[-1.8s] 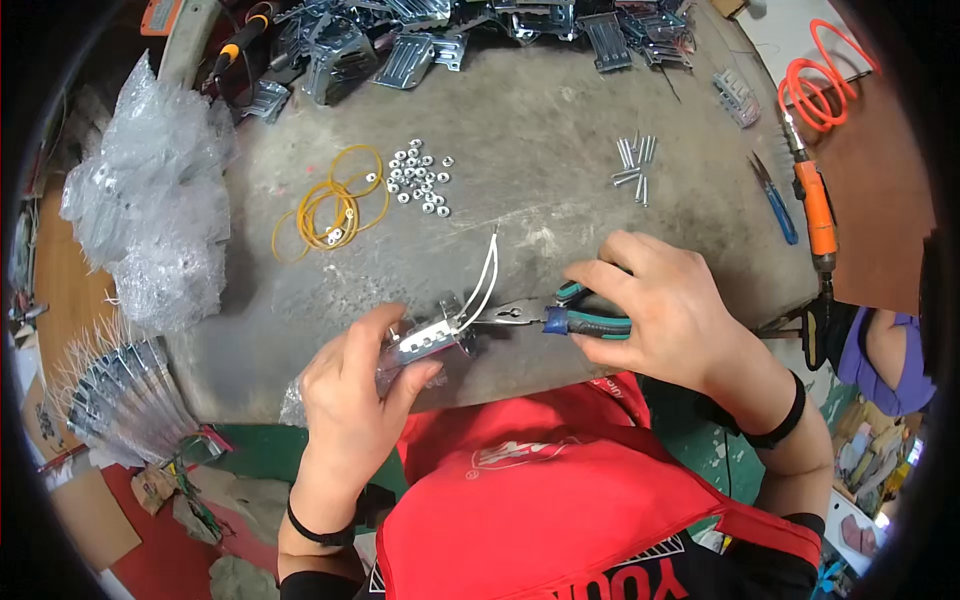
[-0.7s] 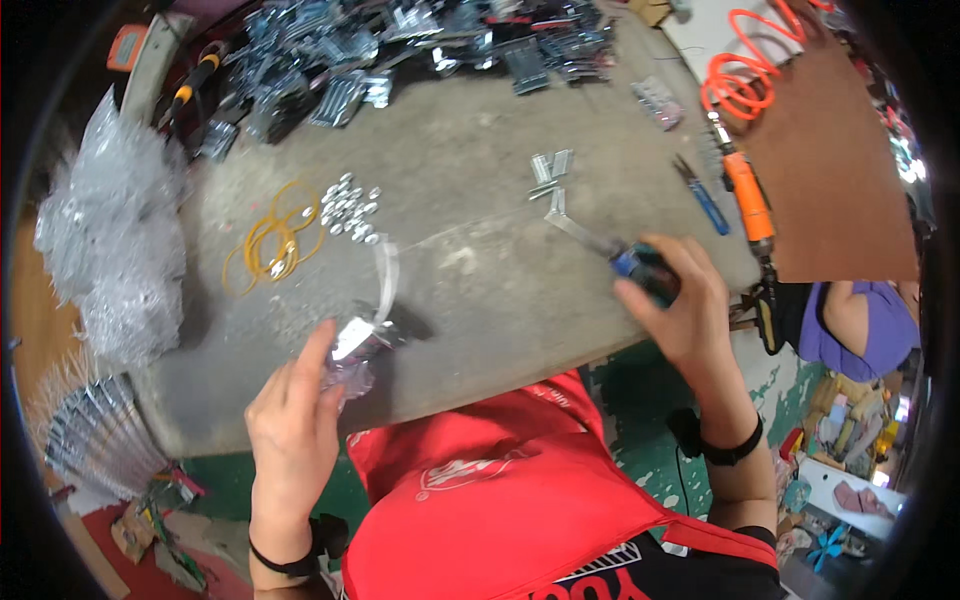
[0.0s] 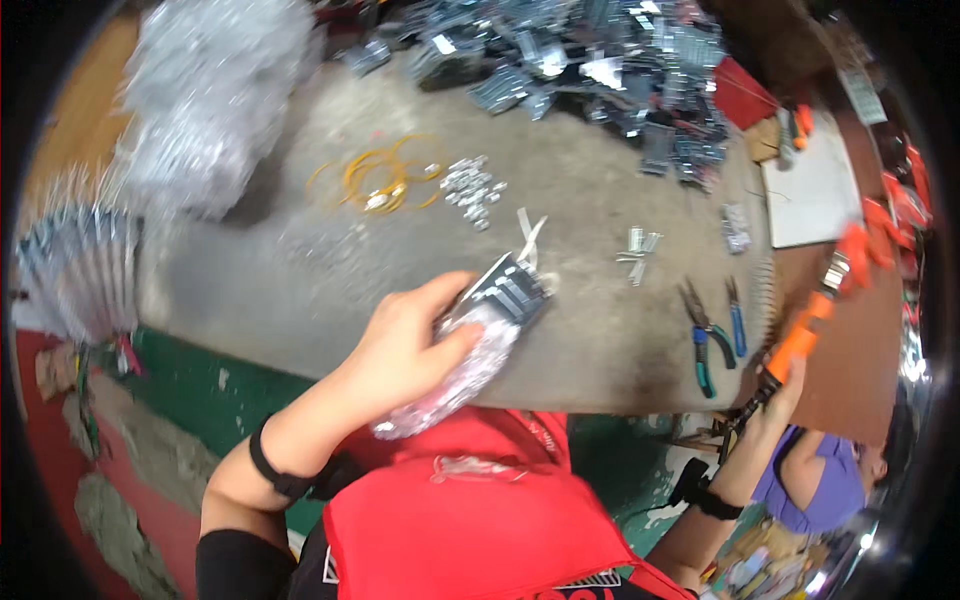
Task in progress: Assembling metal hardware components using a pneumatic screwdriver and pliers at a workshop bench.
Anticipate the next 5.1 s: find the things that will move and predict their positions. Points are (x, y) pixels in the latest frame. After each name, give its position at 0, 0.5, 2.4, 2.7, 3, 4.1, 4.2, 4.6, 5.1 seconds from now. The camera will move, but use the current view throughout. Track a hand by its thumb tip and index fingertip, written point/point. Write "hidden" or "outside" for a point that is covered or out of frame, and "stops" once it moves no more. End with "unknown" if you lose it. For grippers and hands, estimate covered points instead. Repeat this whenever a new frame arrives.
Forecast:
bubble-wrapped heating plate with brackets: (468, 342) (474, 348) (492, 335) (447, 347) (400, 376) (195, 271) (188, 275) (233, 269) (364, 279)
orange pneumatic screwdriver: (792, 348) (679, 369) (671, 438) (793, 412) (789, 322) (759, 340) stops
yellow rubber band: hidden hidden hidden hidden hidden hidden hidden (428, 172) (369, 215)
left hand: (474, 331)/(474, 284) (481, 332)/(484, 289) (461, 365)/(484, 282) (442, 364)/(451, 282) (421, 390)/(427, 329) (217, 317)/(264, 262) (213, 322)/(261, 269) (265, 323)/(282, 283) (313, 333)/(286, 294)
right hand: (785, 353)/(788, 322) (728, 384)/(697, 261) (658, 490)/(658, 388) (813, 413)/(815, 336) (772, 334)/(796, 321) (248, 375)/(252, 357) (246, 373)/(252, 351) (434, 177)/(441, 166) (520, 140)/(499, 159)

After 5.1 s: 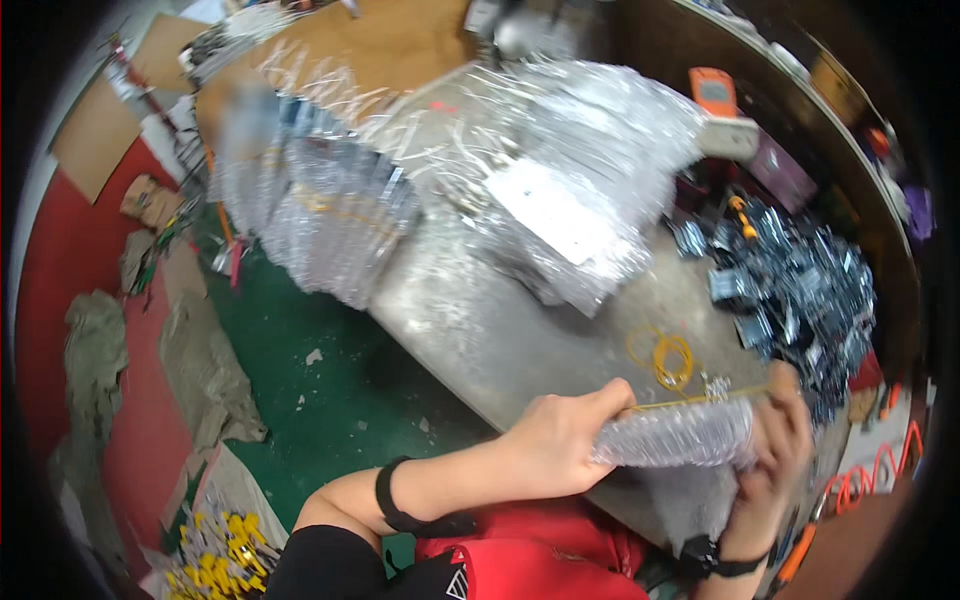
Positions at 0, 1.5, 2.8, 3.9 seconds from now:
bubble-wrapped heating plate with brackets: (675, 438) (300, 192) (295, 202) hidden
yellow rubber band: (698, 399) (315, 203) hidden hidden
bubble-wrapped heating plate with white wires: (547, 213) (552, 210) (602, 207) (576, 443)
left hand: (618, 454)/(615, 416) (325, 223)/(276, 144) (271, 286)/(243, 252) (616, 401)/(620, 388)
right hand: (781, 400)/(764, 403) (565, 246)/(576, 199) (647, 203)/(652, 228) (694, 318)/(693, 302)

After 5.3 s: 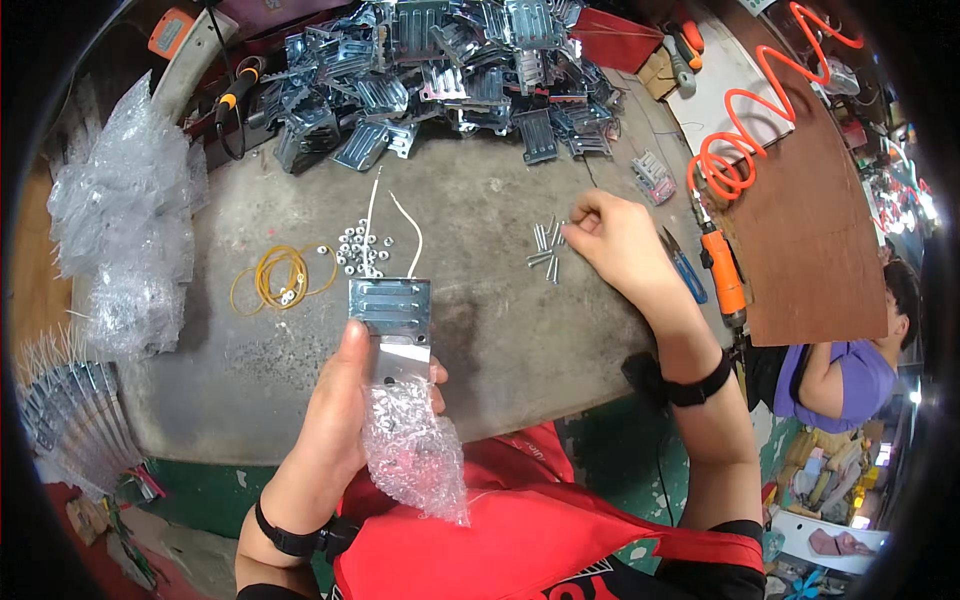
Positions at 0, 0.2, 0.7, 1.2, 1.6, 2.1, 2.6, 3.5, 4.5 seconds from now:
bubble-wrapped heating plate with white wires: (402, 393) (400, 398) (420, 405) (422, 415) (434, 414) (456, 380) (479, 375) (494, 378) (495, 380)
ribbed metal bracket: (390, 307) (386, 313) (411, 310) (409, 319) (433, 311) (463, 298) (493, 304) (505, 297) (509, 301)
ribbed metal bracket: hidden hidden hidden hidden hidden hidden (346, 124) (448, 317) (475, 316)
small bunch of silver screws: (558, 232) (557, 231) (487, 336) (436, 350) (397, 353) (446, 323) (464, 330) hidden hidden
left hand: (342, 313)/(416, 328) (341, 320)/(416, 341) (375, 327)/(439, 337) (394, 349)/(442, 349) (437, 381)/(438, 361) (466, 381)/(447, 337) (336, 180)/(350, 136) (415, 307)/(423, 295) (440, 299)/(441, 294)
right hand: (574, 230)/(582, 221) (564, 235)/(575, 219) (495, 337)/(490, 321) (482, 359)/(446, 337) (424, 360)/(411, 358) (442, 444)/(475, 316) (481, 415)/(510, 322) (491, 408)/(517, 312) (493, 405)/(518, 313)

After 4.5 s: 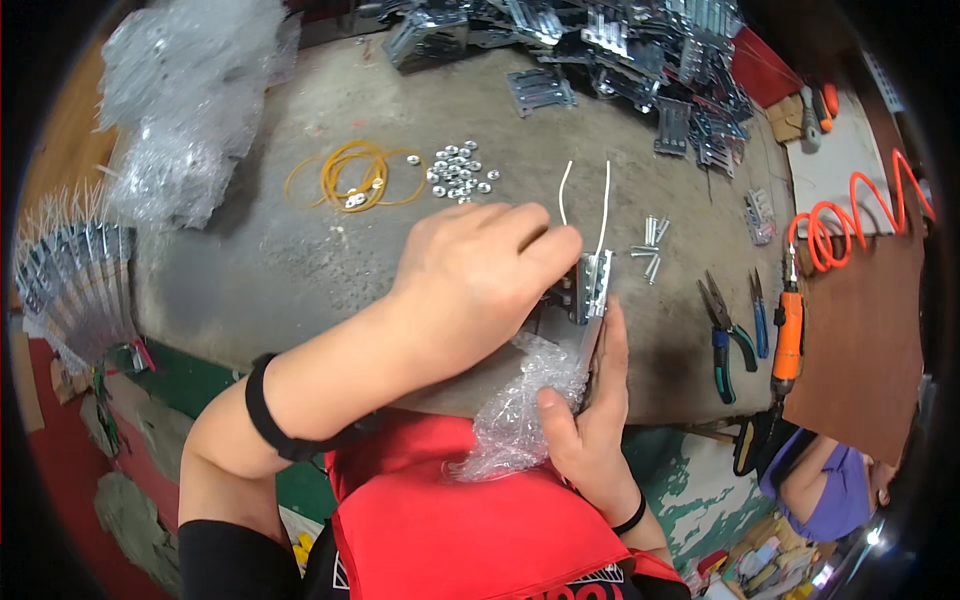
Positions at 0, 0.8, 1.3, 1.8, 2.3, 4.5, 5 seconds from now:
orange pneumatic screwdriver: (787, 336) (787, 336) (787, 336) (780, 331) (717, 368) (684, 340) (683, 342)
bubble-wrapped heating plate with white wires: (558, 363) (549, 356) (543, 372) (518, 380) stops
ribbed metal bracket: (602, 283) (585, 284) (560, 305) (537, 308) (546, 302) stops
ribbed metal bracket: (571, 288) (556, 279) (532, 301) (505, 300) (521, 299) stops
small silver nut: hidden hidden hidden hidden hidden (412, 301) (509, 330)
left hand: (538, 256)/(544, 251) (536, 255)/(550, 237) (518, 393)/(534, 329) (494, 389)/(509, 332) (512, 387)/(514, 323) (390, 302)/(403, 280) (499, 337)/(496, 330)
right hand: (546, 388)/(607, 299) (526, 393)/(593, 303) (513, 426)/(570, 325) (771, 359)/(802, 335) (773, 359)/(751, 323) (721, 329)/(708, 301) (722, 335)/(711, 303)

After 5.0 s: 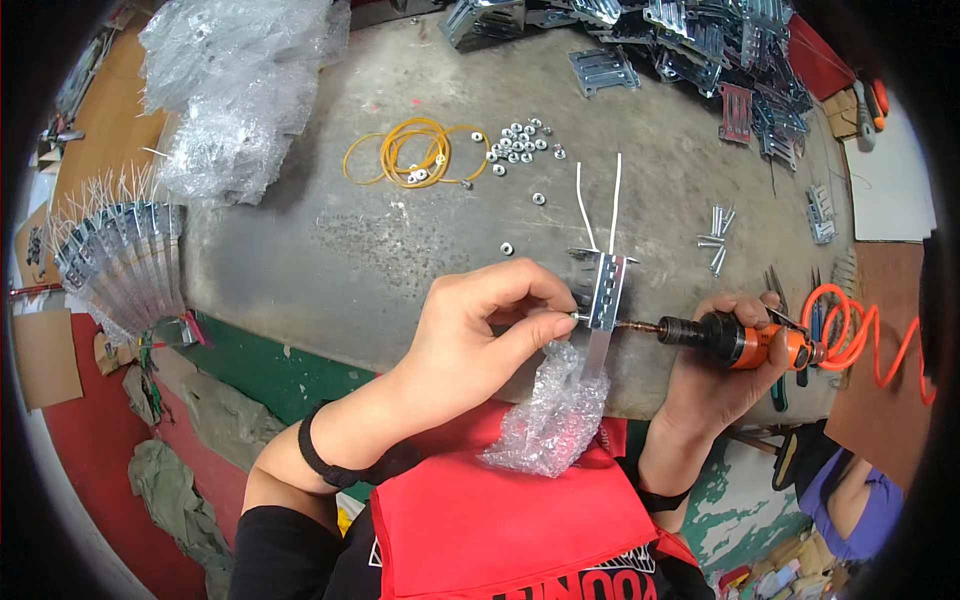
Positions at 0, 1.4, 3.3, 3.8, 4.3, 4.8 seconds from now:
bubble-wrapped heating plate with white wires: (578, 367) (586, 358) (566, 392) stops
ribbed metal bracket: (617, 291) (617, 296) (600, 331) stops
ribbed metal bracket: (590, 285) (588, 293) (574, 326) stops
small silver nut: hidden hidden (494, 288) (559, 324) (575, 326) (562, 337)
left hand: (563, 323)/(560, 315) (573, 337)/(574, 330) (476, 304)/(475, 293) (547, 348)/(542, 337) (547, 360)/(548, 345) (546, 351)/(538, 337)
right hand: (782, 337)/(773, 302) (782, 348)/(775, 320) (776, 333)/(752, 303) stops

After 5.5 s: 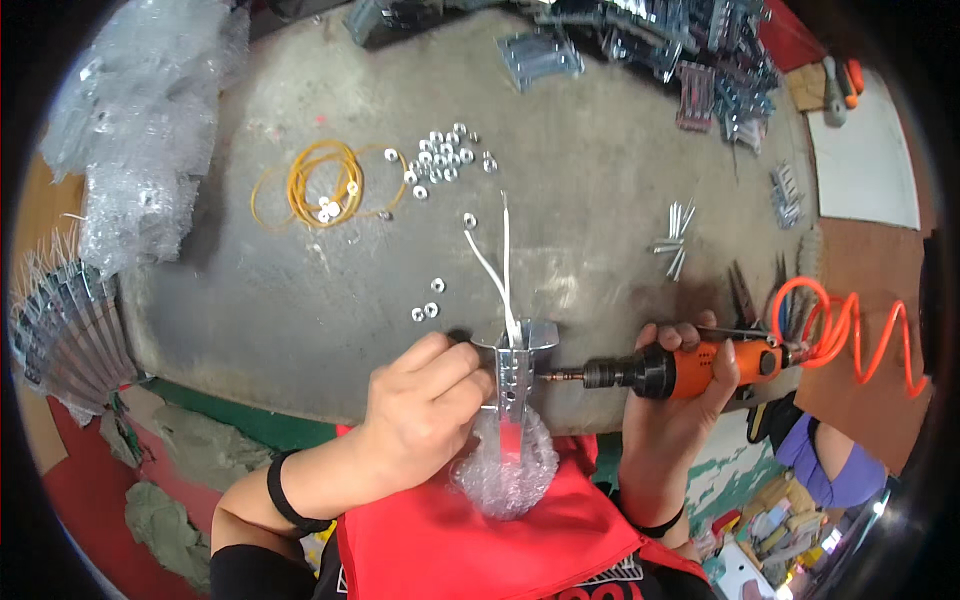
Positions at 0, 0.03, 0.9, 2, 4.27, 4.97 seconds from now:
orange pneumatic screwdriver: (690, 369) (690, 370) (687, 373) (805, 440) (805, 440) hidden
bubble-wrapped heating plate with white wires: (510, 423) (510, 425) (503, 422) (300, 432) (73, 417) (53, 464)
ribbed metal bracket: (530, 367) (530, 369) (526, 365) (468, 556) (146, 525) hidden
ribbed metal bracket: (497, 371) (495, 373) (489, 368) hidden hidden (59, 455)
left hand: (467, 400)/(482, 387) (467, 399)/(483, 388) (462, 393)/(477, 382) (387, 496)/(459, 500) (158, 473)/(142, 386) (104, 448)/(63, 419)
right hand: (737, 345)/(709, 323) (737, 346)/(710, 324) (740, 353)/(709, 318) (479, 487)/(468, 413) unknown

